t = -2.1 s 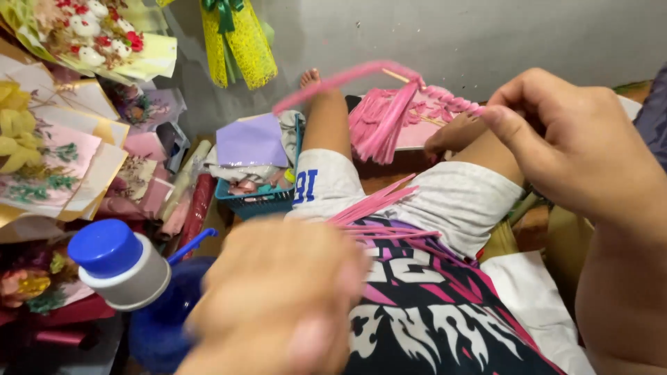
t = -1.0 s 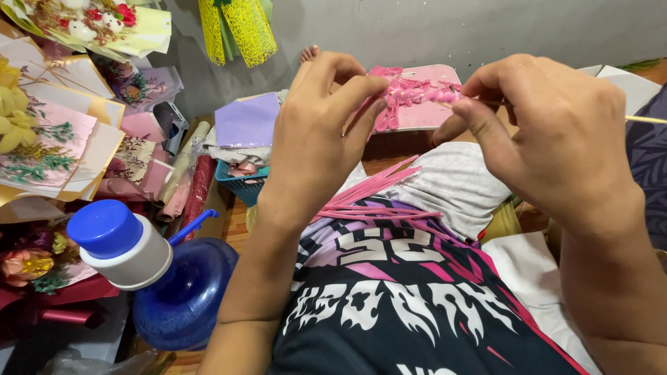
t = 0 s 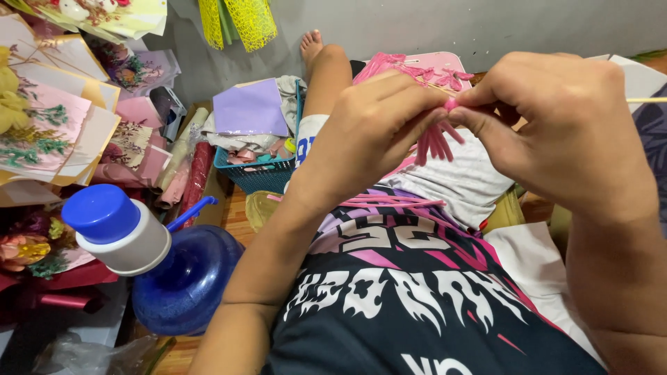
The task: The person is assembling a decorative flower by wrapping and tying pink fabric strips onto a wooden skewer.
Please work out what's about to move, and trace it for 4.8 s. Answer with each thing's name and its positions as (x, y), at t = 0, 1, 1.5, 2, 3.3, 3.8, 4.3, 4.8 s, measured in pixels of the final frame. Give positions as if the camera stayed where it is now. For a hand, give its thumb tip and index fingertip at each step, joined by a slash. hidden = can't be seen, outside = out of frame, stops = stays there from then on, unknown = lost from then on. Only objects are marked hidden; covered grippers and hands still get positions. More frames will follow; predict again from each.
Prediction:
pink pipe-cleaner flower bundle: (438, 117) (411, 100) (434, 110) (402, 71) (435, 77) (427, 70) (421, 87) (404, 68)
wooden skewer: (542, 100) (538, 83) (542, 94) hidden (405, 101) (399, 88) (358, 94) (336, 83)
left hand: (442, 111)/(446, 104) (405, 100)/(407, 98) (435, 121)/(433, 105) (397, 56)/(399, 57) (431, 106)/(448, 87) (425, 89)/(429, 79) (417, 109)/(417, 100) (409, 94)/(406, 78)
right hand: (447, 109)/(476, 111) (448, 81)/(460, 87) (449, 97)/(463, 102) (471, 81)/(465, 80) (484, 61)/(500, 58) (429, 85)/(438, 91) (509, 33)/(522, 37) (449, 105)/(463, 107)

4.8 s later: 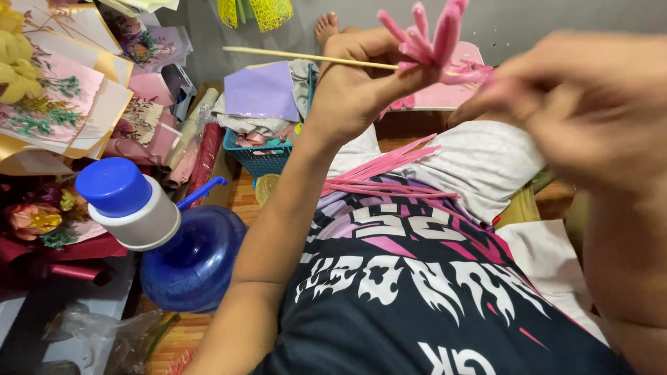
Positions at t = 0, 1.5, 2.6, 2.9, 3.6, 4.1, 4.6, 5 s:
pink pipe-cleaner flower bundle: (434, 50) (424, 53) (447, 67) (436, 51) (457, 65) (411, 19) (426, 61) (414, 32)
wooden skewer: (360, 64) (341, 67) (356, 67) (344, 58) (363, 73) (356, 48) (367, 64) (366, 71)
left hand: (437, 78)/(434, 61) (424, 73)/(413, 68) (443, 81)/(434, 68) (442, 70)/(429, 46) (460, 82)/(462, 63) (419, 41)/(412, 24) (443, 88)/(440, 83) (426, 53)/(422, 42)
right hand: (478, 92)/(492, 95) (421, 136)/(425, 145) (547, 56)/(533, 67) (466, 86)/(458, 108) (541, 44)/(532, 51) (469, 49)/(465, 80) (490, 87)/(494, 112) (505, 43)/(484, 72)

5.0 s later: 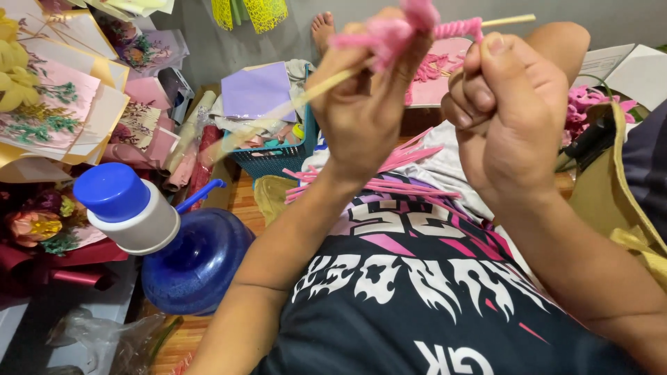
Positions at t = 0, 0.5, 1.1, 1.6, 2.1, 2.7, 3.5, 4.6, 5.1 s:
pink pipe-cleaner flower bundle: (406, 29) (459, 56) (403, 26) (407, 42) (446, 57) (407, 49) (411, 51) (404, 55) (374, 63)
wooden skewer: (360, 69) (364, 65) (357, 20) (360, 33) (381, 46) (379, 37) (377, 25) (419, 0) outside
left hand: (418, 49)/(414, 38) (453, 56)/(461, 51) (399, 31)/(393, 35) (390, 39)/(394, 47) (431, 75)/(430, 73) (399, 57)/(389, 53) (394, 58)/(399, 69) (389, 64)/(384, 73) (364, 73)/(357, 89)
right hand: (496, 37)/(477, 67) (487, 29)/(498, 64) (445, 80)/(461, 74) (450, 67)/(462, 76) (437, 84)/(451, 92) (404, 85)/(402, 83) (445, 58)/(444, 59) (428, 68)/(428, 67) (404, 89)/(412, 95)

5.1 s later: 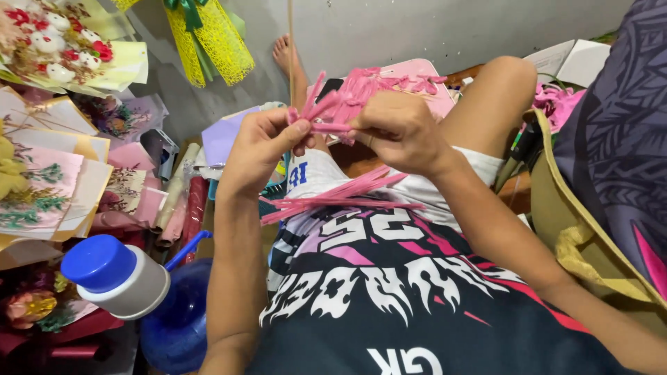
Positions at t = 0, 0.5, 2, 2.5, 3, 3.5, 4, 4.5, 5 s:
pink pipe-cleaner flower bundle: (318, 118) (336, 127) (341, 127) (357, 141) (354, 142) (350, 142) (341, 134) (346, 134) (348, 146)
wooden skewer: (292, 57) (396, 92) (386, 63) (423, 71) (396, 66) (380, 73) (345, 64) (346, 64) (392, 53)
left hand: (312, 127)/(308, 141) (318, 131)/(313, 116) (329, 133)/(333, 122) (342, 138)/(352, 128) (341, 138)/(347, 138) (338, 138)/(344, 138) (329, 133)/(334, 138) (335, 135)/(339, 137) (339, 146)/(338, 148)
right hand: (348, 134)/(357, 139) (361, 130)/(361, 131) (385, 98)/(347, 124) (355, 150)/(348, 150) (345, 152)/(348, 157) (351, 151)/(357, 156) (358, 140)/(352, 140) (372, 127)/(372, 146) (381, 118)/(380, 117)

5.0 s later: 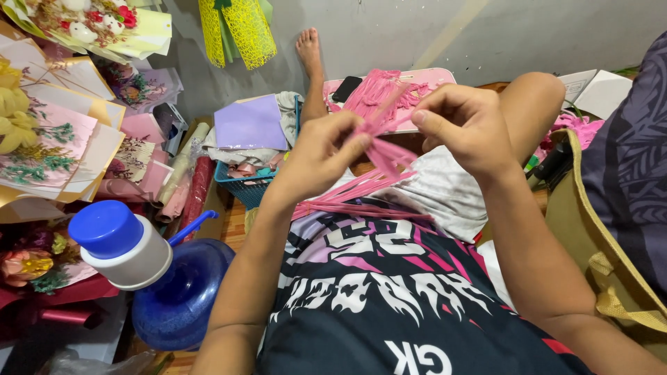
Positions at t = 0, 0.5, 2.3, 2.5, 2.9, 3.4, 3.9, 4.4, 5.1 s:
pink pipe-cleaner flower bundle: (377, 138) (362, 120) (369, 151) (353, 123) (374, 144) (377, 145) (375, 143) (379, 144) (372, 143)
wooden skewer: (438, 47) (375, 45) (570, 64) (586, 93) (400, 123) (406, 116) (403, 129) (411, 123) (447, 106)
left hand: (368, 136)/(366, 138) (350, 121)/(352, 129) (362, 134)/(353, 154) (344, 118)/(342, 134) (378, 143)/(374, 148) (381, 150)/(367, 147) (371, 146)/(359, 146) (377, 148)/(365, 150) (372, 145)/(368, 143)
right hand: (413, 114)/(411, 113) (394, 130)/(388, 130) (637, 3)/(610, 17) (657, 51)/(642, 34) (384, 136)/(383, 126) (392, 127)/(395, 134) (376, 139)/(381, 140) (383, 139)/(382, 133) (406, 122)/(412, 118)

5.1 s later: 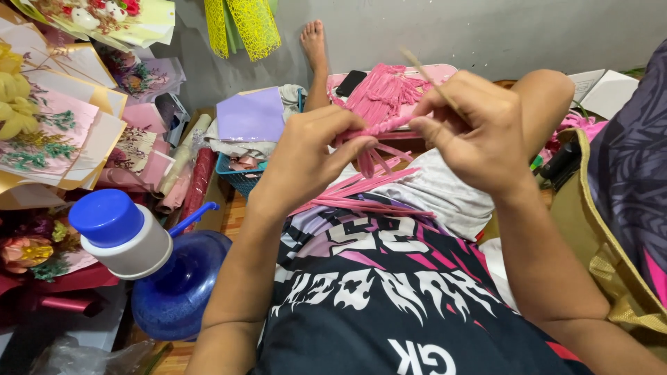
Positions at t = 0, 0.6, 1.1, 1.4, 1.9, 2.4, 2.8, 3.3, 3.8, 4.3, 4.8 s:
pink pipe-cleaner flower bundle: (373, 138) (376, 128) (329, 82) (359, 91) (363, 92) (354, 85) (355, 87) (275, 60) (370, 109) (364, 96) (381, 107)
wooden skewer: (450, 102) (547, 47) (455, 113) (402, 110) (403, 101) (384, 115) (390, 111) (356, 136) (533, 47) (442, 89) (448, 98)
left hand: (373, 140)/(369, 138) (379, 130)/(373, 133) (333, 92)/(330, 86) (359, 101)/(352, 94) (365, 99)/(355, 92) (351, 88)/(346, 83) (354, 92)/(362, 99) (280, 63)/(289, 67) (378, 120)/(379, 115) (367, 109)/(370, 114) (390, 120)/(384, 128)
right hand: (408, 117)/(415, 114) (484, 56)/(499, 66) (426, 91)/(430, 98) (370, 130)/(367, 124) (371, 129)/(371, 139) (361, 139)/(365, 152) (368, 138)/(369, 148) (365, 154)/(369, 164) (494, 66)/(491, 81) (411, 125)/(409, 118) (388, 114)/(395, 107)

